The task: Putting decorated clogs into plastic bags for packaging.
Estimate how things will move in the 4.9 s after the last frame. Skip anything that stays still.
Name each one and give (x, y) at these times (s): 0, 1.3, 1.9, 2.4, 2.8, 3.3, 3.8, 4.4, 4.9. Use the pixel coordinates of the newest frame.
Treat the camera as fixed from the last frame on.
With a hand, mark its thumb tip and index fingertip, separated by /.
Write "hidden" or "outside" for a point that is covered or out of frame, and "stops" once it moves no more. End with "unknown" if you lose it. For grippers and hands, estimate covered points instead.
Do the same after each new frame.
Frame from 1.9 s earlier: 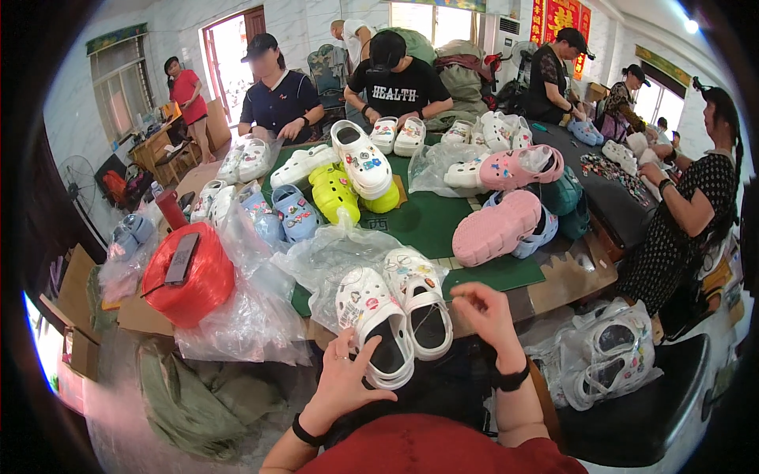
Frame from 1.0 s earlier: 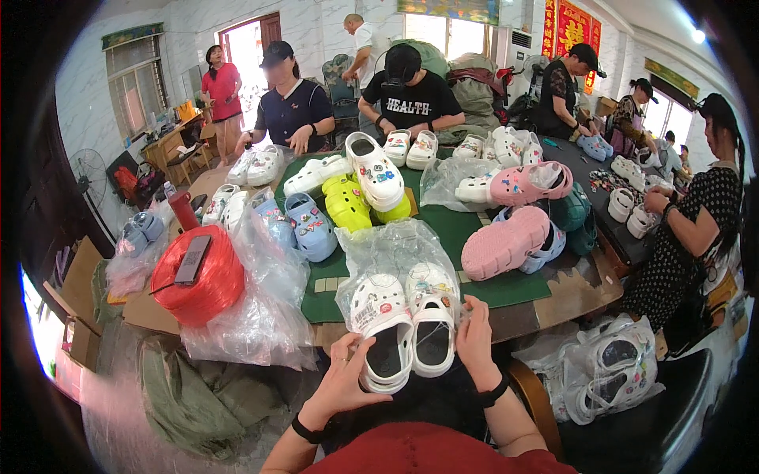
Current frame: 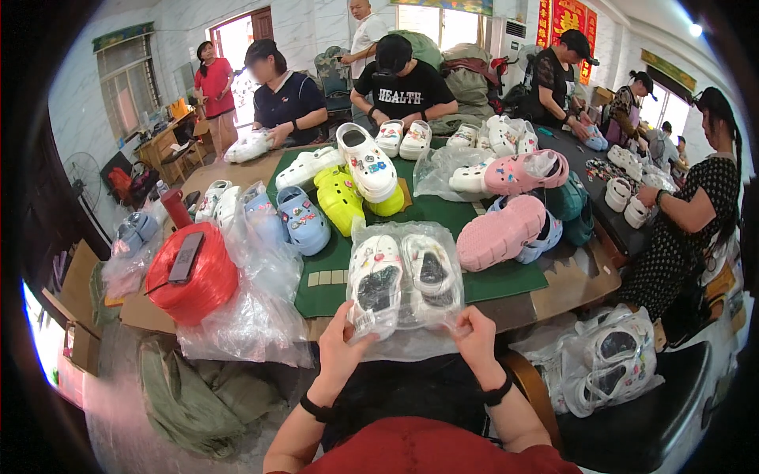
pair of white decorated clogs: (402, 280) (397, 263) stops
clear plastic bag with barcode label: (403, 284) (396, 286) (394, 285) (394, 292) (393, 293) (393, 294) (404, 288) (397, 286) (406, 269)
left hand: (380, 340)/(350, 302) (320, 337)/(319, 332) (435, 355)/(441, 336) (456, 344)/(467, 333) (456, 346)/(468, 336) (458, 348)/(462, 341) (354, 341)/(354, 336) (357, 356)/(335, 311) (387, 361)/(371, 320)
right hand: (440, 327)/(458, 321) (483, 332)/(486, 333) (470, 335)/(466, 333) (473, 335)/(467, 325) (476, 334)/(474, 323) (476, 335)/(480, 328) (492, 326)/(501, 321) (446, 299)/(457, 278) (384, 318)/(402, 267)

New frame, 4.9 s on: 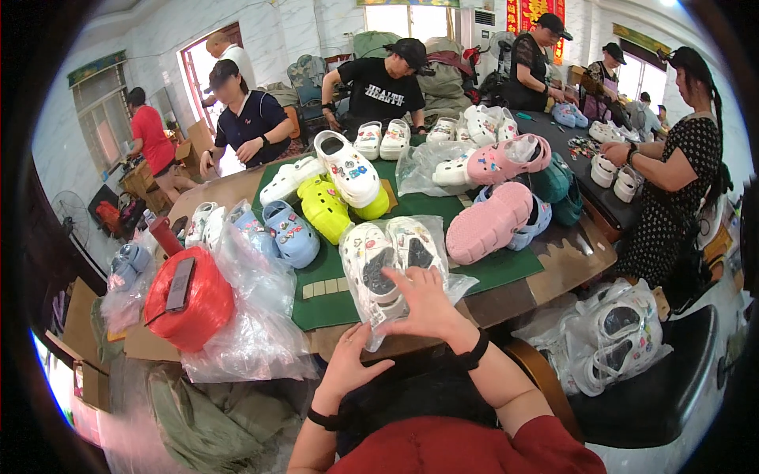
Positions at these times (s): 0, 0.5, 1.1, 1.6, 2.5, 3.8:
pair of white decorated clogs: (391, 263) (400, 263) (583, 251) (578, 269) (573, 265) (573, 265)
clear plastic bag with barcode label: (397, 270) (409, 275) (575, 257) (574, 273) stops
pair of pink decorated clogs: (492, 216) (492, 216) (492, 216) (492, 216) (475, 217) (440, 302)
left hand: (391, 364)/(370, 324) (379, 366)/(355, 314) (378, 363)/(349, 311) (378, 361)/(360, 319) (382, 361)/(364, 322) (410, 363)/(385, 316)
right hand: (382, 322)/(394, 268) (395, 319)/(400, 296) (547, 286)/(574, 276) (558, 302)/(578, 290) (492, 197)/(517, 196) (438, 339)/(438, 304)

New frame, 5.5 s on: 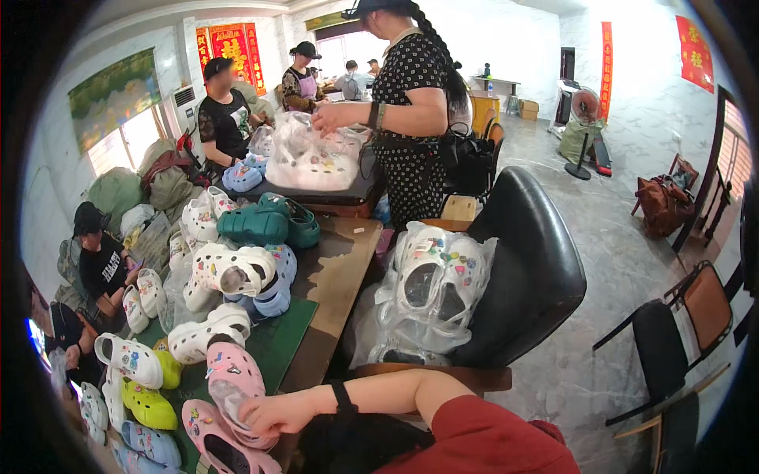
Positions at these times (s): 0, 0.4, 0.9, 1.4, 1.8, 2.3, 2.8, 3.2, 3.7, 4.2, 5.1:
pair of pink decorated clogs: (231, 415) (238, 428) (217, 429) (220, 425) (216, 441) (180, 428) stops
clear plastic bag with white back and handle slot: (232, 401) (232, 401) (232, 401) (203, 431) (172, 438) (190, 471) outside (155, 460) (161, 468) outside outside
left hand: outside outside (278, 463)/(222, 451) (280, 438)/(250, 428) (286, 442)/(243, 429) outside/(200, 462) outside outside outside/(201, 466) outside outside
right hand: (276, 434)/(278, 432) (263, 420)/(272, 413) (240, 394)/(232, 388) (233, 410)/(228, 406) (213, 352)/(205, 354) (216, 380)/(211, 386) (240, 373)/(224, 352) (228, 407)/(217, 407) (239, 433)/(223, 432) (229, 406)/(211, 372) (214, 395)/(210, 388)

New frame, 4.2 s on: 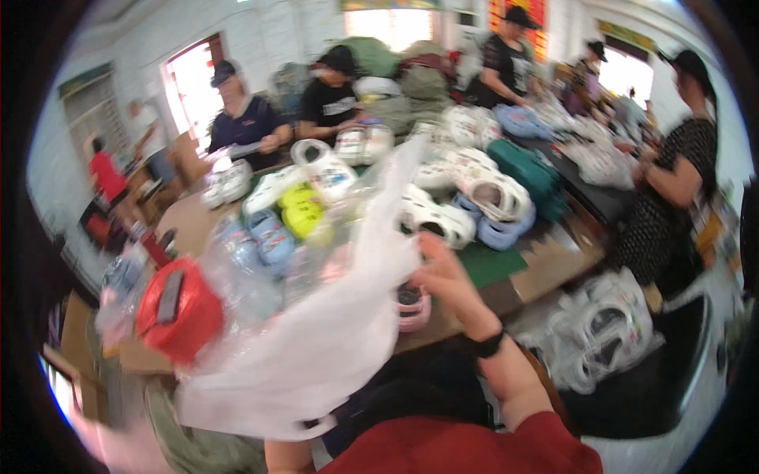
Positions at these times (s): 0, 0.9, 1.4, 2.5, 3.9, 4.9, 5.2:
pair of pink decorated clogs: (409, 306) (409, 306) (409, 306) (484, 287) (420, 335) (400, 316) (398, 322)
clear plastic bag with white back and handle slot: (314, 332) (282, 282) (233, 250) (327, 259) (346, 249) (319, 265) (312, 257)
left hand: (300, 326)/(301, 310) (253, 310)/(246, 289) (256, 303)/(253, 280) (342, 286)/(347, 261) (363, 320)/(343, 295) (358, 350)/(350, 332) (374, 288)/(362, 275)
right hand: (411, 278)/(416, 241) (406, 260)/(403, 251) (419, 286)/(426, 273) (515, 297)/(511, 280) (458, 327)/(447, 317) (410, 324)/(420, 315) (407, 333)/(416, 324)

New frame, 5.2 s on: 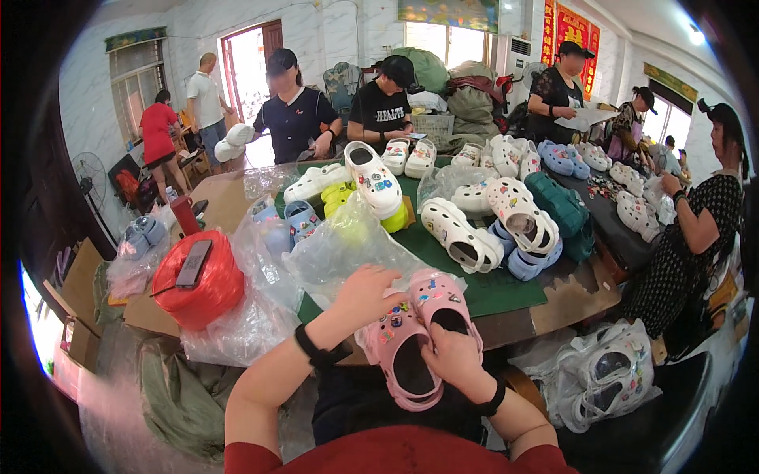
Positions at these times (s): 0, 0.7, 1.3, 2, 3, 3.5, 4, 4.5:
pair of pink decorated clogs: (421, 332) (410, 333) (389, 319) (381, 312) (387, 316) stops
clear plastic bag with white back and handle slot: (350, 255) (349, 249) (347, 246) (353, 242) (389, 244) (374, 246) (378, 246) (379, 241)
left hand: (404, 295)/(394, 282) (396, 318)/(397, 286) (404, 405)/(416, 363) (405, 365)/(403, 347) (330, 315)/(330, 302) (328, 345)/(325, 328) (389, 384)/(378, 333) (379, 356)/(346, 303)
right hand: (425, 345)/(435, 338) (412, 343)/(420, 331) (442, 292)/(445, 282) (436, 305)/(437, 293) (377, 387)/(378, 355) (391, 373)/(390, 345) (431, 362)/(444, 296) (420, 360)/(432, 295)

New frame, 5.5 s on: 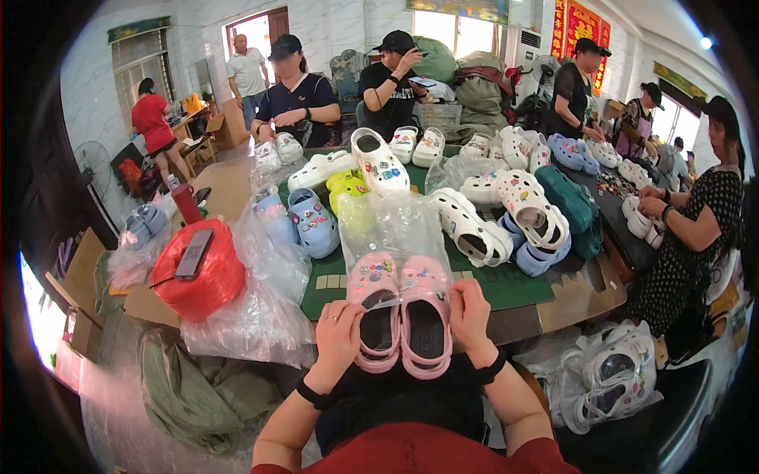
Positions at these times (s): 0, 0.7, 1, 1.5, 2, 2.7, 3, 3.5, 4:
pair of pink decorated clogs: (400, 310) (402, 317) (409, 303) (409, 282) stops
clear plastic bag with white back and handle slot: (394, 239) (403, 249) (412, 257) (406, 299) (414, 308) (413, 313) (411, 313) (416, 309) (419, 303)
left hand: (360, 316)/(359, 306) (381, 384)/(352, 311) (387, 366)/(358, 303) (375, 341)/(359, 324) (354, 346)/(345, 328) (344, 367)/(344, 345) (335, 367)/(334, 336) (368, 363)/(372, 338) (370, 368)/(368, 338)
right hand: (452, 291)/(454, 289) (435, 388)/(459, 309) (440, 366)/(456, 303) (446, 336)/(454, 328) (472, 337)/(486, 318) (495, 343)/(495, 331) (506, 336)/(503, 327) (421, 338)/(440, 303) (391, 338)/(404, 313)

